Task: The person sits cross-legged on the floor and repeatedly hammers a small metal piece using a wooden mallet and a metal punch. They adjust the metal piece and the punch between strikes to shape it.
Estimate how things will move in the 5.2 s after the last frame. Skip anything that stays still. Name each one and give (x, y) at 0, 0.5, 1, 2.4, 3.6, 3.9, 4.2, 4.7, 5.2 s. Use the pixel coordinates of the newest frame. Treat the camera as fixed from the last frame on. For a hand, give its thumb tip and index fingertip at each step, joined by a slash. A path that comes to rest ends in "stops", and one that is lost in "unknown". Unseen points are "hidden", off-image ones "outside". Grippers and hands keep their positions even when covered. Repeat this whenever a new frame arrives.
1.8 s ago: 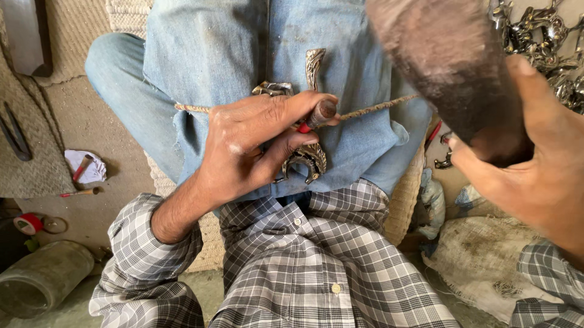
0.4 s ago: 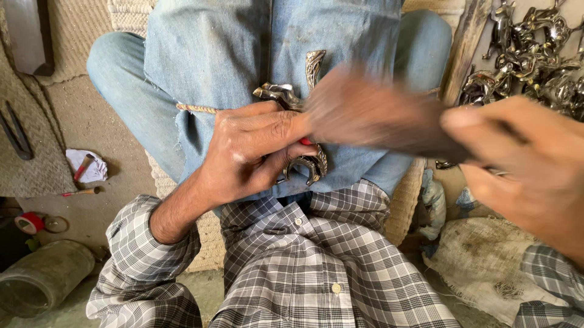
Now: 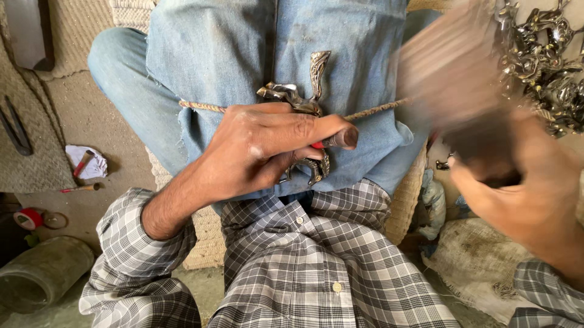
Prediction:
dark wooden mallet: (465, 96) (412, 115) (419, 65) (522, 82) (377, 89) (516, 50) (432, 51) (361, 120) (371, 88)
metal punch with red band: (328, 141) (285, 113) (295, 113) (317, 137) (288, 130) (274, 134) (265, 143) (275, 139) (284, 136)
left hand: (303, 151)/(336, 122) (301, 131)/(290, 90) (303, 132)/(296, 88) (307, 151)/(327, 109) (296, 138)/(290, 103) (286, 141)/(276, 111) (284, 146)/(264, 123) (282, 149)/(257, 133) (295, 145)/(278, 119)
right hand: (455, 165)/(498, 105) (451, 142)/(460, 98) (460, 121)/(489, 46) (457, 154)/(467, 131) (439, 122)/(420, 62) (448, 117)/(434, 68) (467, 105)/(472, 86) (463, 137)/(417, 103) (449, 126)/(404, 69)

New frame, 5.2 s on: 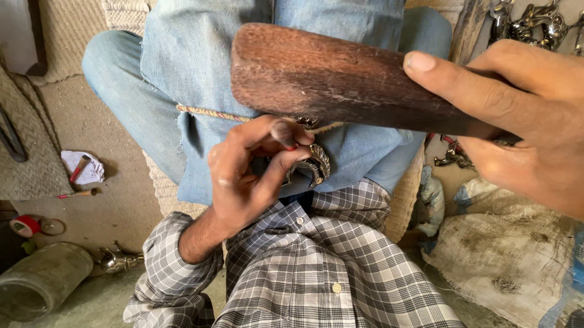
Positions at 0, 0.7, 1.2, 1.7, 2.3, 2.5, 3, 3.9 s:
dark wooden mallet: (374, 89) (386, 122) (518, 105) (409, 169) (429, 235) (478, 257) (412, 138) (338, 136)
metal punch with red band: (287, 139) (299, 150) (322, 152) (333, 170) (350, 204) (349, 205) (287, 145) hidden
left hand: (298, 149)/(280, 123) (307, 150)/(297, 131) (315, 161)/(331, 132) (301, 168)/(339, 163) (311, 184)/(366, 195) (314, 186)/(361, 198) (302, 152)/(286, 126) (288, 167)/(266, 156)
right hand: (453, 126)/(408, 71) (458, 147)/(426, 111) (465, 173)/(461, 136) (429, 185)/(448, 173) (406, 198)/(415, 195) (405, 195)/(421, 200) (421, 155)/(454, 136) (427, 156)/(394, 122)

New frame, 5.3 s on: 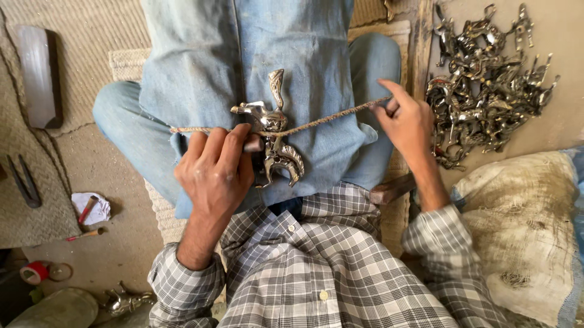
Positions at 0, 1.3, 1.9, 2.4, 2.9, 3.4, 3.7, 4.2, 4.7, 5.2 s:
dark wooden mallet: (400, 188) (400, 188) (400, 188) (400, 188) (400, 188) (400, 188) (400, 188) (400, 188) (406, 147) outside
metal punch with red band: (252, 146) (284, 149) (228, 160) (232, 174) (244, 160) (255, 166) (253, 161) (254, 162) (223, 124) (221, 112)
shiny metal horse figurine: (274, 133) (276, 132) (248, 135) (253, 140) (254, 130) (256, 135) (253, 135) (256, 134) (251, 138) (251, 138)
twisted rope: (306, 127) (320, 140) (301, 133) (311, 159) (309, 145) (312, 119) (306, 121) (294, 134) stops
left hand: (245, 140)/(244, 125) (296, 176)/(253, 113) (249, 183)/(238, 139) (260, 167)/(250, 139) (258, 151)/(239, 149) (263, 151)/(253, 155) (258, 149)/(254, 153) (261, 148)/(256, 153) (234, 133)/(227, 116) (245, 119)/(210, 94)
right hand: (375, 101)/(385, 78) (319, 180)/(304, 170) (361, 174)/(361, 164) (388, 140)/(388, 127) (389, 115)/(392, 106) (409, 21)/(396, 21) (397, 9)/(372, 7) (409, 149)/(412, 123) (394, 171)/(401, 158) (423, 144)/(453, 67)

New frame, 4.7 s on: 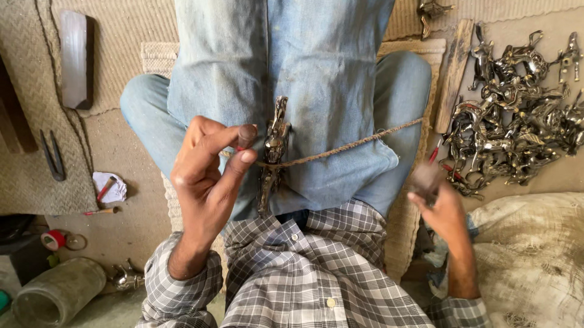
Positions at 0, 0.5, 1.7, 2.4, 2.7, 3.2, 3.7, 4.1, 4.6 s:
dark wooden mallet: (427, 182) (481, 107) (327, 94) (385, 109) (431, 85) (461, 120) (428, 166) (400, 171) (397, 168)
metal punch with red band: (243, 142) (243, 130) (256, 137) (277, 132) (297, 122) (325, 143) (332, 160) (326, 167) (324, 170)
left hand: (253, 151)/(248, 136) (265, 138)/(234, 113) (269, 141)/(239, 120) (284, 135)/(281, 102) (294, 137)/(302, 104) (290, 153)/(331, 119) (279, 160)/(335, 142) (276, 160)/(344, 150) (275, 151)/(336, 151)
right hand: (411, 196)/(420, 184) (446, 188)/(491, 112) (434, 127)/(373, 59) (465, 148)/(448, 85) (451, 155)/(458, 75) (444, 166)/(477, 131) (430, 177)/(465, 154) (433, 183)/(452, 174) (420, 178)/(444, 160)

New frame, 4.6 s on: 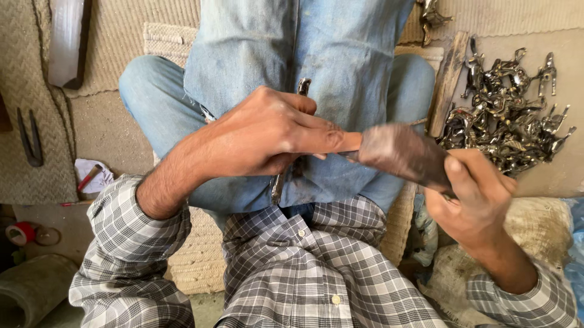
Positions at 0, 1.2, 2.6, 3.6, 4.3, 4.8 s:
dark wooden mallet: (411, 159) (449, 45) (358, 128) (412, 123) (411, 156) (500, 183)
metal punch with red band: (348, 155) (286, 121) hidden (319, 138) (350, 152) (353, 153)
left hand: (296, 137)/(365, 135) (299, 128)/(295, 101) (285, 146)/(260, 129) (318, 140)/(328, 124) (310, 149)/(360, 138) (312, 145)/(370, 136)
right hand: (426, 172)/(454, 152) (445, 116)/(439, 44) (464, 145)/(397, 121) (455, 165)/(475, 110) (432, 164)/(447, 147) (433, 178)/(459, 172)

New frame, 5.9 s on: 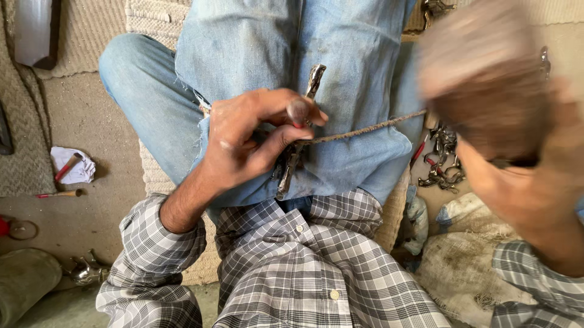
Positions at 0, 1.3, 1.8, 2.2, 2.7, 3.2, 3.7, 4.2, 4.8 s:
dark wooden mallet: (488, 87) (408, 100) (513, 78) (533, 128) (582, 184) outside (446, 91) (441, 48) (415, 73)
metal punch with red band: (297, 118) hidden (286, 78) (348, 83) (343, 110) (328, 105) (307, 103) (299, 101) (278, 91)
left hand: (307, 128)/(303, 106) (306, 132)/(290, 113) (303, 102)/(286, 57) (335, 117)/(368, 50) (324, 135)/(371, 89) (319, 125)/(338, 80) (312, 114)/(318, 62) (310, 111)/(303, 76) (303, 112)/(280, 70)
right hand: (462, 132)/(497, 107) (497, 143)/(451, 101) (441, 182)/(452, 136) (441, 190)/(486, 144) (511, 172)/(533, 176) (520, 167)/(541, 146) (514, 130)/(515, 78) (508, 102)/(486, 34) (529, 107)/(481, 39)

